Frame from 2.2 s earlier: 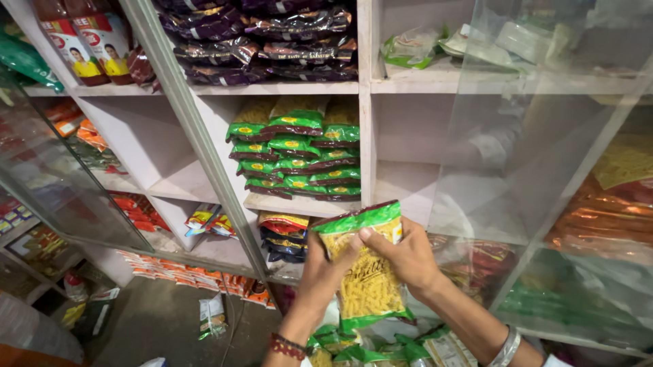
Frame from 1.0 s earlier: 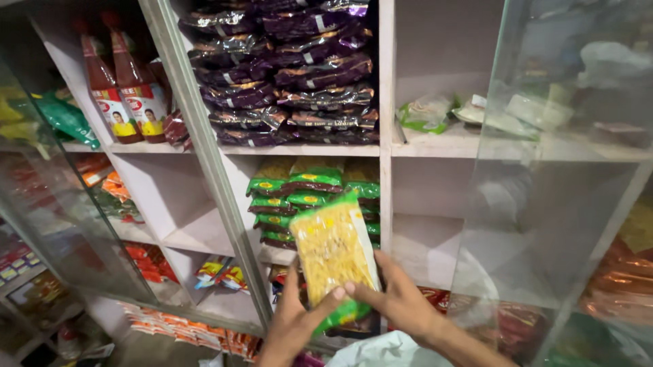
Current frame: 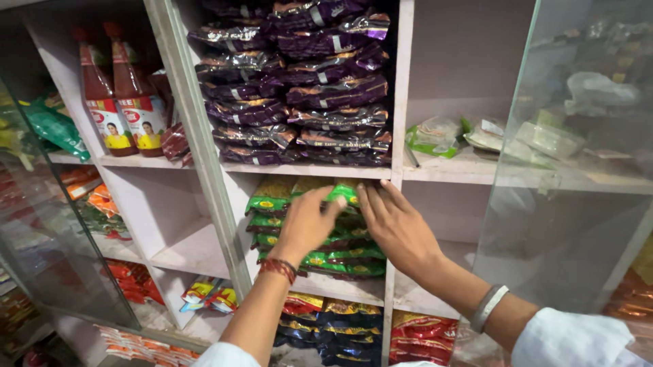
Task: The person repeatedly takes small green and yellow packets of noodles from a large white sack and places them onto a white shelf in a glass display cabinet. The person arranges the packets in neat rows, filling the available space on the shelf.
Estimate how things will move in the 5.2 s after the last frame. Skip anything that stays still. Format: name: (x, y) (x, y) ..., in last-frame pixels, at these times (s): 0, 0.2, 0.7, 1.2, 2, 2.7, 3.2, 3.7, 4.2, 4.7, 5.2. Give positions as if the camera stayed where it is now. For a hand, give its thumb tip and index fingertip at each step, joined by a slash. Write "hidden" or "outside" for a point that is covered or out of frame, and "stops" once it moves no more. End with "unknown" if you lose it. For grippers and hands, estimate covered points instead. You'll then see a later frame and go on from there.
green and yellow noodle packet: (346, 196) (349, 196) (349, 188) (351, 184) (358, 186) stops
green and yellow noodle packet: hidden hidden hidden hidden hidden outside outside (396, 358) outside (399, 350) (343, 287)
left hand: (341, 199)/(333, 185) (341, 208)/(341, 186) (333, 213)/(329, 182) (341, 214)/(328, 178) (361, 303)/(346, 272) outside outside outside/(366, 364) (399, 364)/(391, 327) (397, 346)/(388, 335) (325, 282)/(332, 278)
right hand: (380, 220)/(362, 183) (375, 222)/(363, 186) (380, 209)/(372, 181) (371, 212)/(344, 179) (402, 334)/(395, 312) outside outside (444, 325)/(453, 338) outside/(413, 320) (398, 343)/(395, 313) (353, 313)/(353, 276)

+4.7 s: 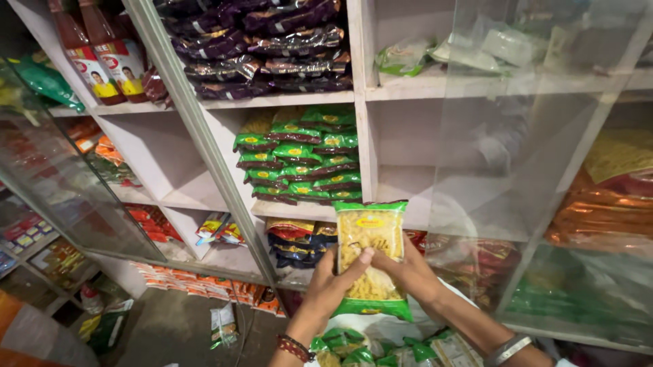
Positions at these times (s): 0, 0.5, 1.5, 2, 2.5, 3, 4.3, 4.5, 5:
green and yellow noodle packet: (371, 259) (304, 211) (223, 119) (215, 123) (221, 115) (226, 116) hidden hidden hidden
green and yellow noodle packet: hidden hidden hidden hidden hidden hidden (346, 342) (343, 343) (365, 318)
left hand: (366, 255)/(363, 248) (297, 208)/(307, 204) (240, 131)/(246, 156) (263, 162)/(232, 136) (271, 143)/(241, 125) (273, 140)/(246, 123) (338, 299)/(331, 278) (328, 307)/(323, 292) (329, 293)/(333, 316)
right hand: (370, 253)/(370, 229) (320, 231)/(325, 200) (287, 153)/(272, 116) (332, 186)/(308, 164) (343, 181)/(320, 164) (347, 188)/(324, 176) (351, 342)/(354, 339) (357, 342)/(356, 341) (379, 311)/(376, 305)

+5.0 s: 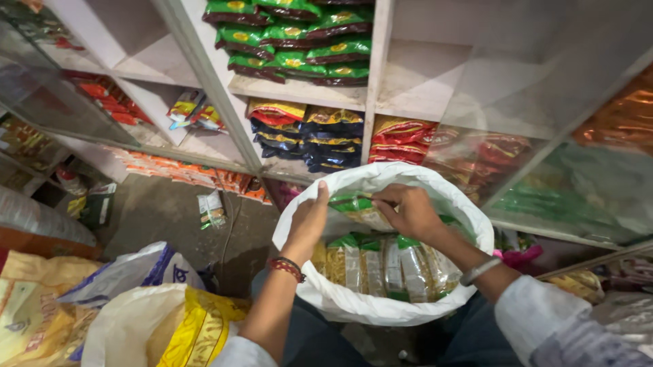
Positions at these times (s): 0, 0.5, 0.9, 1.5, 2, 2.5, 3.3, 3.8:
green and yellow noodle packet: (361, 211) (361, 222) (382, 208) (396, 145) (394, 154) (408, 122) (399, 162) (391, 166)
left hand: (323, 185)/(326, 208) (348, 209)/(358, 214) (373, 226)/(376, 184) (373, 181)/(371, 168) (380, 157)/(360, 151) (328, 144)/(332, 145) (406, 171)/(393, 148) (394, 162)/(379, 136)
right hand: (377, 204)/(374, 198) (394, 250)/(387, 245) (396, 198)/(390, 189) (414, 147)/(411, 136) (426, 154)/(411, 147) (436, 140)/(423, 128) (418, 126)/(396, 132) (413, 120)/(386, 140)

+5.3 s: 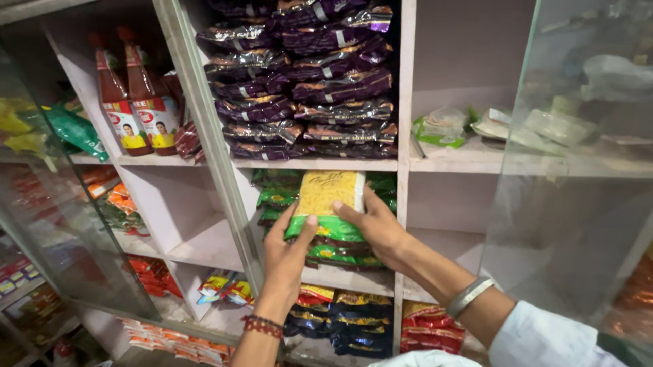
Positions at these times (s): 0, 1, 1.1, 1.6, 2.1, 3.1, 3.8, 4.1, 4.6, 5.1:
green and yellow noodle packet: (329, 205) (321, 187) (319, 188) (316, 182) (313, 183) (303, 183) (300, 187) (302, 178) (308, 177) (317, 176)
left hand: (314, 220)/(304, 203) (299, 188)/(299, 174) (301, 189)/(299, 174) (302, 182)/(289, 171) (303, 208)/(297, 217) (328, 192)/(332, 200) (319, 211)/(327, 212) (303, 209)/(288, 182) (314, 220)/(307, 179) (318, 215)/(309, 174)
right hand: (336, 205)/(338, 189) (329, 189)/(334, 179) (325, 209)/(351, 178) (328, 190)/(343, 180) (345, 217)/(304, 201) (338, 207)/(307, 187) (331, 209)/(304, 182) (339, 202)/(305, 176) (363, 216)/(331, 185) (354, 206)/(337, 174)

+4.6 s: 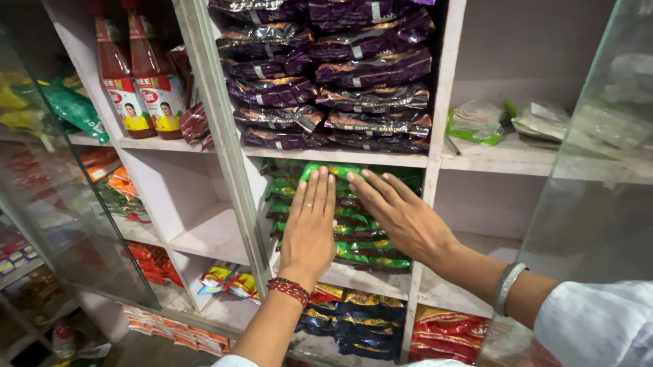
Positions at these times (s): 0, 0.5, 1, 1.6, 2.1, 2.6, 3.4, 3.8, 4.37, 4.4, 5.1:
green and yellow noodle packet: (333, 172) (341, 172) (339, 173) (344, 173) stops
green and yellow noodle packet: hidden hidden hidden hidden outside outside outside (441, 363) (480, 354) (482, 352) (494, 325)
left hand: (333, 220)/(327, 175) (337, 214)/(330, 170) (334, 206)/(322, 174) (367, 212)/(355, 169) (393, 286)/(387, 237) outside/(397, 361) outside (434, 355)/(419, 330) (393, 332)/(380, 301) (388, 327)/(381, 306) (464, 339)/(447, 323)
right hand: (388, 217)/(354, 183) (377, 206)/(360, 171) (361, 219)/(362, 173) (381, 221)/(364, 172) (410, 317)/(392, 278) outside (457, 321)/(453, 317) (443, 340)/(415, 328) (457, 350)/(438, 310) (455, 352)/(439, 306) (472, 318)/(471, 294)

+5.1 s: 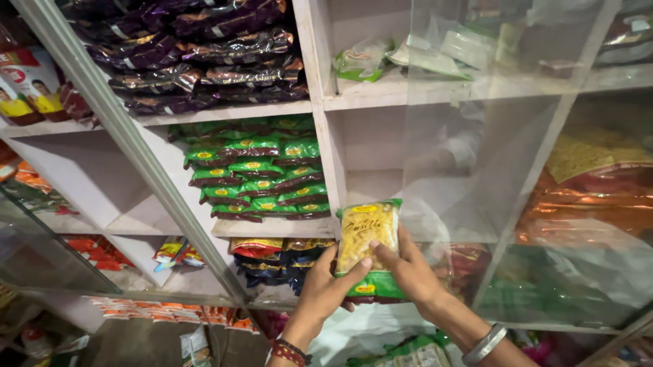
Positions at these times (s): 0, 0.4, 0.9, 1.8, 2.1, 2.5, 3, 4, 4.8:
green and yellow noodle packet: (369, 248) (364, 224) (377, 198) (378, 183) (380, 184) (373, 180) (378, 185) (367, 198) (367, 198)
green and yellow noodle packet: hidden hidden hidden hidden hidden hidden hidden outside (336, 296)
left hand: (365, 262)/(358, 251) (356, 234)/(351, 229) (378, 248)/(382, 206) (386, 224)/(381, 174) (391, 224)/(392, 178) (399, 208)/(395, 177) (404, 213)/(389, 174) (368, 309)/(356, 281) (312, 273)/(336, 281)
right hand: (374, 243)/(378, 222) (374, 251)/(387, 220) (401, 258)/(389, 224) (410, 259)/(400, 234) (411, 254)/(403, 227) (415, 269)/(410, 244) (417, 268)/(413, 236) (408, 354)/(414, 348) (344, 267)/(347, 263)

